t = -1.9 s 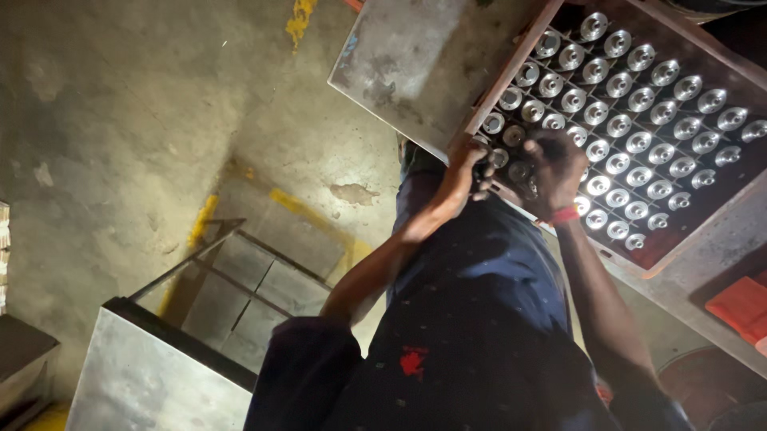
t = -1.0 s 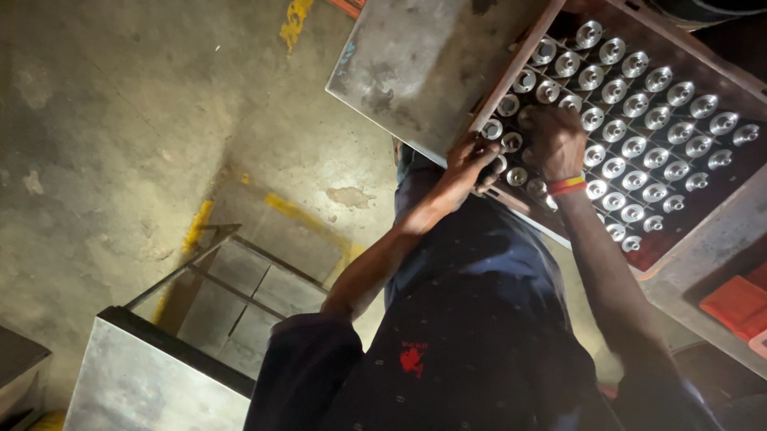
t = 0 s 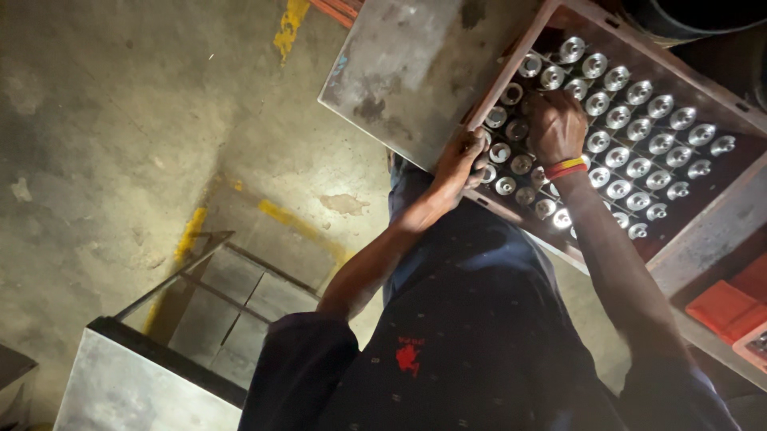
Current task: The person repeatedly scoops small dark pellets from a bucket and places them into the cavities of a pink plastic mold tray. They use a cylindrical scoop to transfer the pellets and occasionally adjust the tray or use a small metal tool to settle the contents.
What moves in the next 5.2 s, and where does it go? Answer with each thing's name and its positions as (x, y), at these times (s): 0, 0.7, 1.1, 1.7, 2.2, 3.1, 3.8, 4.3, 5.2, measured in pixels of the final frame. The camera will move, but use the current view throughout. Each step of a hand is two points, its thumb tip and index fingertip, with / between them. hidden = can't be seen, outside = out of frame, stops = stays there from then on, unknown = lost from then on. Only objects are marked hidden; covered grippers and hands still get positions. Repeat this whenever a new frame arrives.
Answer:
handful of small dark pellets: (478, 162) (481, 154) (492, 140) hidden hidden hidden hidden hidden hidden
handful of small dark pellets: hidden hidden hidden hidden hidden hidden hidden (545, 169) (473, 169)
left hand: (482, 131)/(486, 146) (476, 130)/(480, 135) (502, 132)/(501, 117) (480, 133)/(484, 131) (474, 121)/(442, 98) (471, 105)/(447, 88) (466, 114)/(445, 96) (530, 141)/(548, 147) (479, 143)/(491, 145)
right hand: (533, 105)/(529, 97) (556, 74)/(560, 68) (506, 132)/(513, 113) (574, 50)/(567, 30) outside (741, 47)/(758, 43) outside (539, 153)/(542, 150) (495, 196)/(497, 176)

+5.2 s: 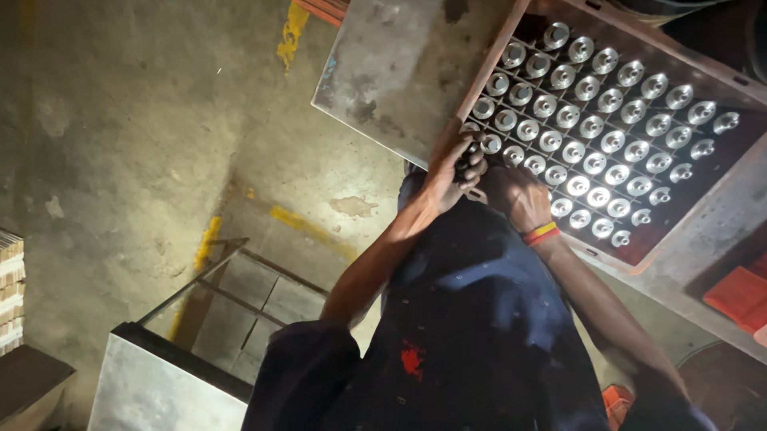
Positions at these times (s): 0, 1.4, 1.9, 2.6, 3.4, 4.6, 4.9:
handful of small dark pellets: (465, 163) (518, 193) (499, 188) (517, 188) (552, 217) (530, 203) (525, 200)
left hand: (469, 135)/(481, 137) (534, 187)/(541, 174) (511, 161)/(520, 172) (523, 162)/(533, 180) (576, 208)/(577, 207) (547, 183)/(551, 189) (534, 179)/(537, 188)
right hand: (493, 189)/(494, 169) (527, 200)/(539, 177) (535, 205)/(537, 187) (580, 203)/(583, 194) (561, 218)/(562, 210) (579, 223)/(571, 205) (592, 219)/(576, 199)

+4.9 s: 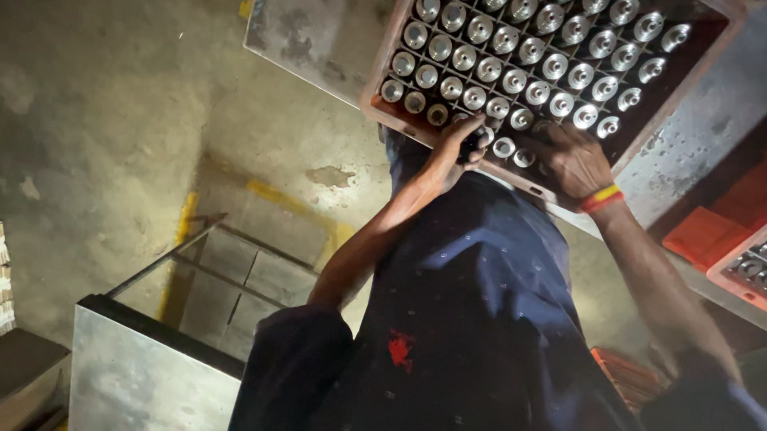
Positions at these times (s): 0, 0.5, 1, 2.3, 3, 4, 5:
handful of small dark pellets: (472, 142) (472, 145) (480, 148) (510, 154) (415, 113) (449, 112) (478, 142)
left hand: (480, 118)/(485, 129) (480, 123)/(490, 126) (490, 126)/(500, 131) (518, 152)/(529, 140) (414, 89)/(436, 90) (453, 93)/(472, 97) (488, 133)/(499, 124)
right hand: (543, 161)/(525, 139) (575, 152)/(571, 148) (552, 177)/(543, 158) (527, 172)/(540, 147) (462, 98)/(456, 86) (484, 113)/(490, 88) (484, 140)/(492, 121)

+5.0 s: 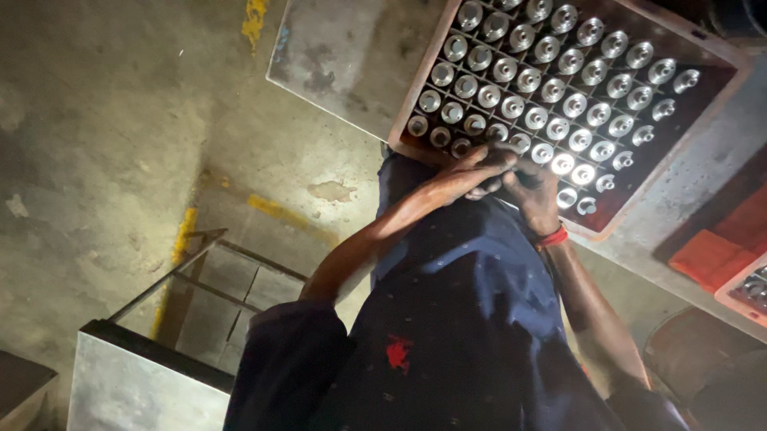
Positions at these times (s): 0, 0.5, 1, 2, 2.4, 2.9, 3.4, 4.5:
handful of small dark pellets: (497, 171) (484, 164) (504, 168) hidden hidden hidden hidden hidden
handful of small dark pellets: hidden hidden hidden hidden hidden outside (545, 160) (515, 162)
left hand: (508, 164)/(517, 154) (493, 145)/(498, 150) (519, 167)/(525, 157) (455, 112)/(442, 106) (451, 105)/(439, 99) (455, 103)/(439, 95) (533, 127)/(562, 135) (525, 132)/(530, 146)
right hand: (504, 171)/(510, 151) (541, 162)/(539, 146) (548, 174)/(558, 161) outside outside outside (537, 145)/(542, 145) (573, 181)/(582, 161)

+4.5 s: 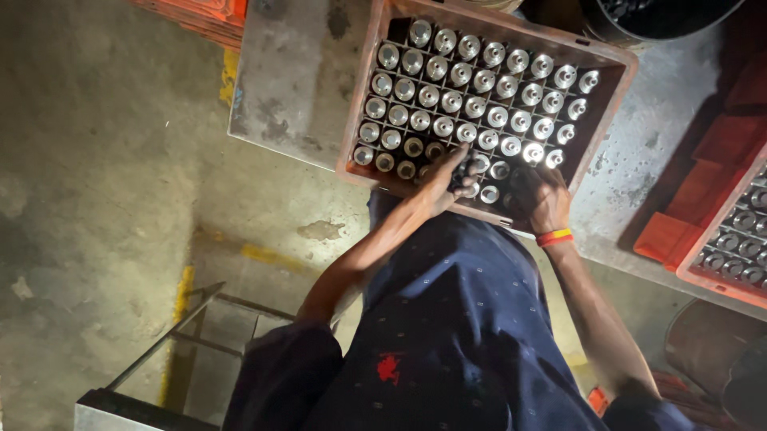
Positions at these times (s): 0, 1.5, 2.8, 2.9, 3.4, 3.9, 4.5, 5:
handful of small dark pellets: (463, 175) (424, 170) (412, 158) (413, 159) (420, 169) (447, 169) (440, 167) (447, 172)
left hand: (465, 147)/(474, 159) (417, 147)/(435, 152) (408, 132)/(424, 142) (413, 138)/(432, 136) (419, 150)/(428, 153) (451, 155)/(454, 138) (443, 145)/(458, 143) (451, 151)/(464, 153)
right hand: (520, 185)/(523, 166) (461, 155)/(465, 146) (455, 127)/(452, 116) (452, 138)/(456, 118) (481, 142)/(475, 133) (465, 158)/(461, 150) (491, 142)/(492, 137) (518, 159)/(526, 147)

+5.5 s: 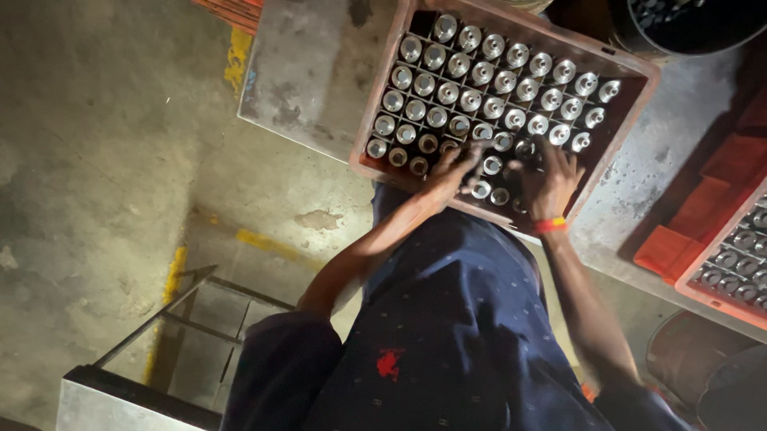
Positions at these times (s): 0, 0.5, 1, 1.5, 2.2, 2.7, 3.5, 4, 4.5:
handful of small dark pellets: (471, 171) (479, 176) (496, 176) (472, 176) (424, 153) (409, 148) (418, 150) (434, 157) (430, 157)
left hand: (480, 153)/(492, 147) (481, 157)/(491, 165) (507, 166)/(500, 164) (481, 153)/(484, 157) (418, 133)/(433, 137) (408, 123)/(425, 120) (418, 123)/(433, 126) (436, 140)/(446, 139) (441, 140)/(453, 139)
right hand: (518, 166)/(532, 151) (553, 167)/(548, 156) (510, 183)/(518, 167) (572, 177)/(564, 163) (477, 124)/(480, 110) (446, 108)/(459, 91) (478, 108)/(476, 96) (502, 127)/(506, 116) (486, 126)/(497, 107)

